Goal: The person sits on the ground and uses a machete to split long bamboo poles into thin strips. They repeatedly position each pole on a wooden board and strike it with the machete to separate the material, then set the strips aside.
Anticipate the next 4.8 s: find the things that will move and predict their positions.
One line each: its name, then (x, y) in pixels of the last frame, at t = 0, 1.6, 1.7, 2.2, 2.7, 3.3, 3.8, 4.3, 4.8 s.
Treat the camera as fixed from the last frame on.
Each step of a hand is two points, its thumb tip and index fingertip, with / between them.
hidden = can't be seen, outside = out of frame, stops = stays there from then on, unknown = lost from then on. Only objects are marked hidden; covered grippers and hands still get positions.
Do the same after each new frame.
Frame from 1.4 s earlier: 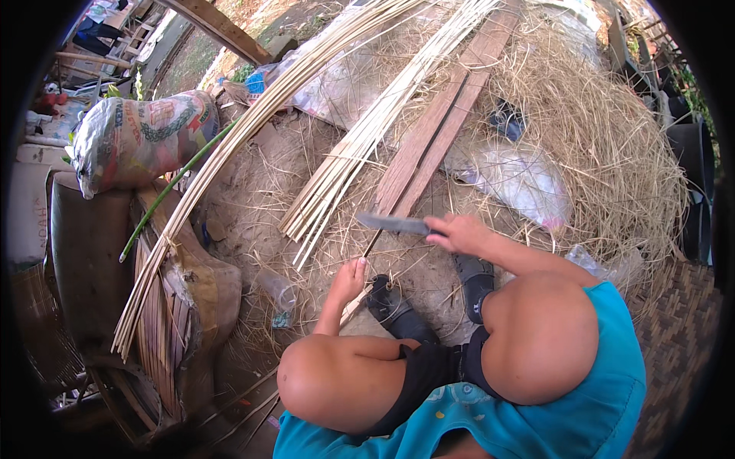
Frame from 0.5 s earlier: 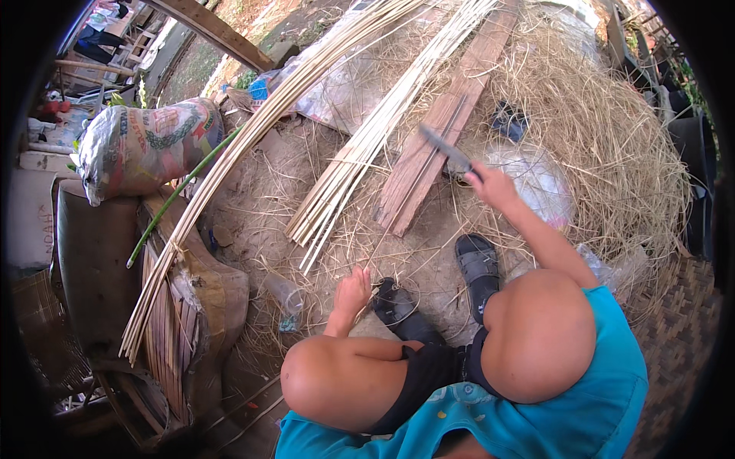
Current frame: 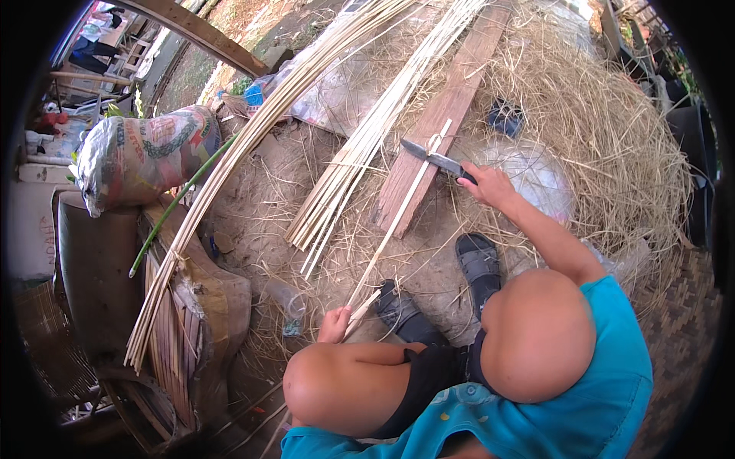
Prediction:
machete with dark handle: (443, 163) (448, 159) (407, 251) (420, 213) (508, 138) (492, 166) (493, 184) (593, 203) (487, 185)
thin bamboo strip: (349, 306) (376, 268) (375, 262) (374, 257) (369, 266) (337, 321) (296, 423) hidden hidden
left hand: (351, 297)/(351, 314) (380, 263)/(380, 275) (380, 255)/(379, 265) (375, 253)/(373, 260) (377, 253)/(373, 263) (337, 316)/(333, 319) (293, 349)/(289, 345) (265, 409)/(287, 364) (317, 375)/(327, 344)
right hand: (455, 181)/(460, 169) (463, 173)/(468, 165) (431, 250)/(430, 234) (438, 230)/(439, 215) (507, 163)/(512, 157) (500, 179)/(502, 178) (496, 184)/(495, 190) (593, 194)/(592, 195) (486, 197)/(486, 184)

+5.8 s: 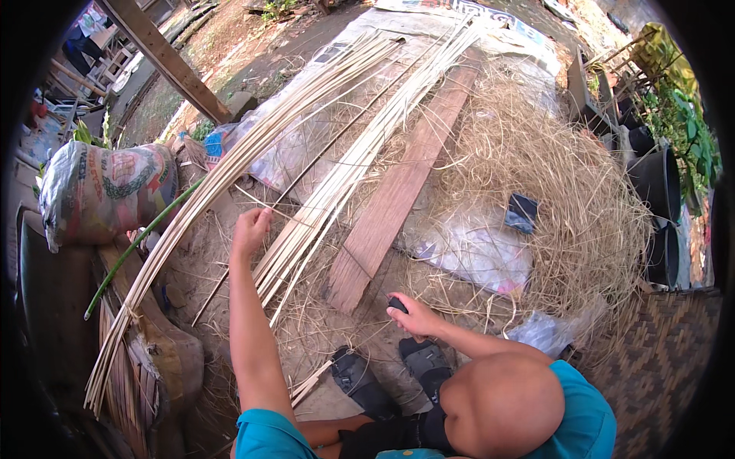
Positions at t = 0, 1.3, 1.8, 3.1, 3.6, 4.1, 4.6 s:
machete with dark handle: (385, 296) (363, 277) (347, 284) (410, 235) (426, 208) (393, 248) (357, 329)
thin bamboo strip: (331, 143) (407, 190) (415, 192) (413, 193) (404, 196) (399, 202) (391, 215)
left hand: (276, 208)/(276, 217) (410, 188)/(405, 196) (410, 195)/(409, 202) (339, 315)/(340, 330) (333, 321)/(329, 328) (324, 331)/(323, 344) (327, 339)/(320, 346)
right hand: (393, 309)/(393, 297) (392, 320)/(392, 318) (385, 314)/(385, 311) (434, 264)/(434, 244) (409, 265)/(413, 249) (429, 251)/(431, 240) (398, 292)/(397, 276)

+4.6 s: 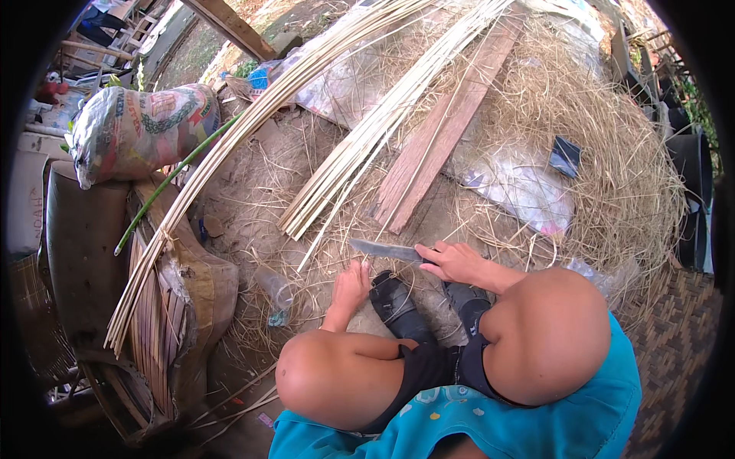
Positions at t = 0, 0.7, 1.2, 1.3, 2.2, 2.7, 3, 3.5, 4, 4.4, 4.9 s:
machete with dark handle: (400, 252) (513, 110) (422, 181) (401, 233) (426, 197) (432, 180) (467, 145) (443, 148) (415, 193) (412, 210) (399, 239)
thin bamboo strip: (436, 140) (421, 147) (440, 131) (442, 123) (432, 141) (436, 137) (438, 151) (445, 141) (421, 149) (420, 157) (423, 173)
left hand: (367, 263)/(360, 272) (314, 311)/(313, 320) (349, 269)/(351, 284) (353, 263)/(355, 278) (346, 267)/(345, 279) (334, 290)/(333, 304) (337, 292)/(333, 300) (350, 263)/(345, 278) (356, 247)/(360, 261) (362, 255)/(360, 261) (367, 254)/(360, 260)
right hand: (443, 215)/(442, 200) (506, 127)/(512, 127) (461, 172)/(463, 161) (459, 170)/(459, 157) (448, 214)/(447, 198) (460, 185)/(463, 174) (473, 171)/(476, 163) (464, 169)/(468, 163) (449, 190)/(450, 175) (447, 203)/(447, 189) (452, 195)/(455, 181)

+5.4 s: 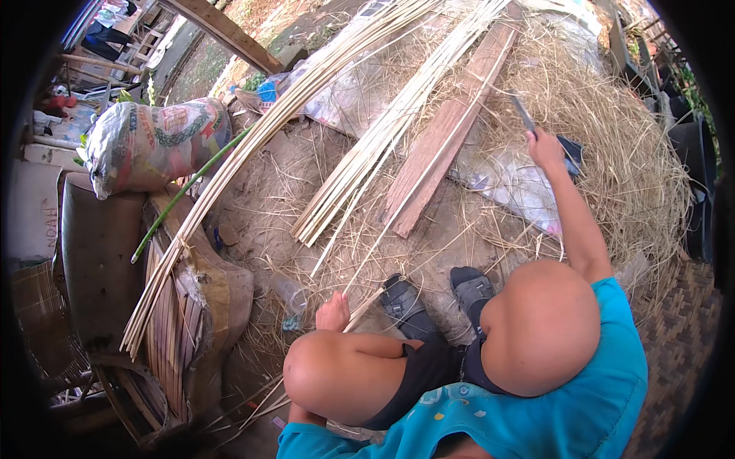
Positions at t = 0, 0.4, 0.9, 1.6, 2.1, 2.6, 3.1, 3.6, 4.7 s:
machete with dark handle: (526, 118) (425, 202) (434, 175) (628, 93) (417, 222) (484, 137) (458, 155) (460, 148) (425, 199)
thin bamboo strip: (413, 189) (404, 191) (403, 192) (395, 228) (408, 205) (393, 233) (391, 233) (386, 237) (380, 249)
left hand: (347, 295)/(342, 300) (368, 267)/(366, 279) (353, 303)/(354, 315) (303, 341)/(303, 352) (382, 252)/(376, 258) (350, 303)/(344, 310) (355, 295)/(354, 308) (349, 299)/(353, 313) (363, 267)/(365, 282)
right hand: (512, 138)/(517, 137) (444, 217)/(444, 200) (458, 183)/(461, 171) (612, 94)/(621, 97) (445, 230)/(446, 212) (492, 167)/(495, 159) (457, 193)/(459, 184) (472, 166)/(474, 157) (446, 220)/(446, 208)

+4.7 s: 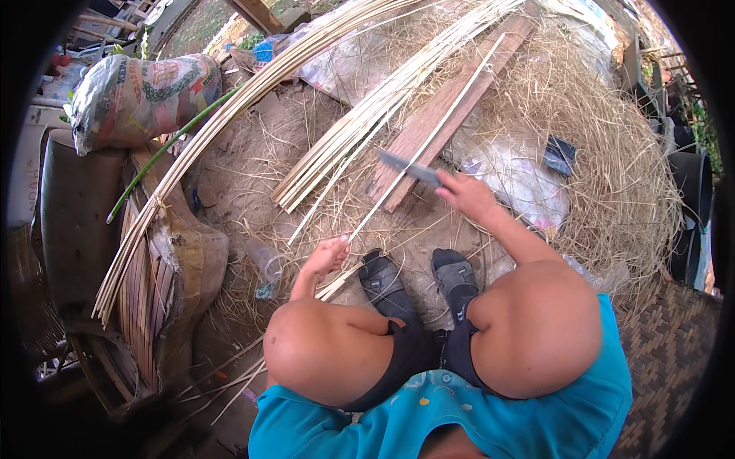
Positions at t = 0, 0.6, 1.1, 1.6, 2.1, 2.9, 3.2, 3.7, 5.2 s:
machete with dark handle: (421, 173) (454, 142) (497, 105) (511, 106) (407, 196) (415, 188) (513, 113) (496, 110) (425, 176)
thin bamboo strip: (367, 218) (370, 219) (346, 247) (358, 243) (364, 232) (361, 236) (354, 240) (350, 250) (344, 239)
left hand: (347, 235)/(347, 251) (347, 242)/(349, 257) (332, 264)/(329, 273) (349, 249)/(346, 256) (352, 245)/(350, 257) (363, 235)/(356, 244) (349, 250)/(341, 257) (339, 256)/(338, 273) (341, 237)/(340, 250)
right hand: (441, 199)/(442, 185) (462, 163)/(467, 149) (506, 128)/(510, 122) (507, 124)/(513, 121) (437, 198)/(438, 182) (436, 209)/(436, 191) (510, 136)/(515, 132) (486, 136)/(491, 132) (451, 184)/(452, 171)

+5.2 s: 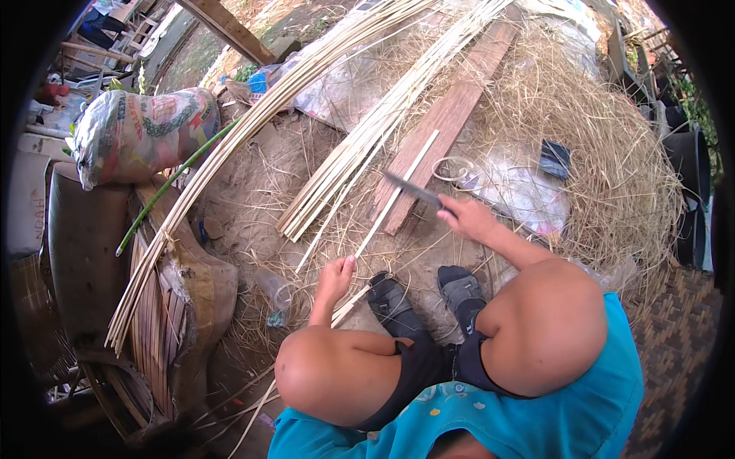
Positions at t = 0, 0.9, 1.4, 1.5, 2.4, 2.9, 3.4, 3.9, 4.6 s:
machete with dark handle: (425, 196) (469, 169) (467, 174) (472, 172) (472, 178) (471, 185) (421, 246) (455, 187) (432, 164)
thin bamboo strip: (350, 264) (367, 285) (351, 301) (355, 316) stops
thin bamboo strip: hidden hidden hidden hidden (356, 79) (317, 28) (454, 131) (459, 119) (459, 118)
left hand: (348, 262)/(348, 274) (369, 266)/(359, 265) (358, 296)/(346, 299) (341, 279)/(332, 279) (278, 150)/(261, 147) (221, 148)/(218, 152) (406, 182)/(398, 179) (458, 126)/(451, 128) (463, 127)/(454, 126)
right hand: (450, 202)/(451, 189) (474, 190)/(478, 179) (471, 191)/(475, 179) (475, 192)/(479, 178) (477, 197)/(481, 185) (471, 206)/(479, 195) (431, 265)/(426, 265) (453, 199)/(458, 202) (446, 196)/(444, 201)

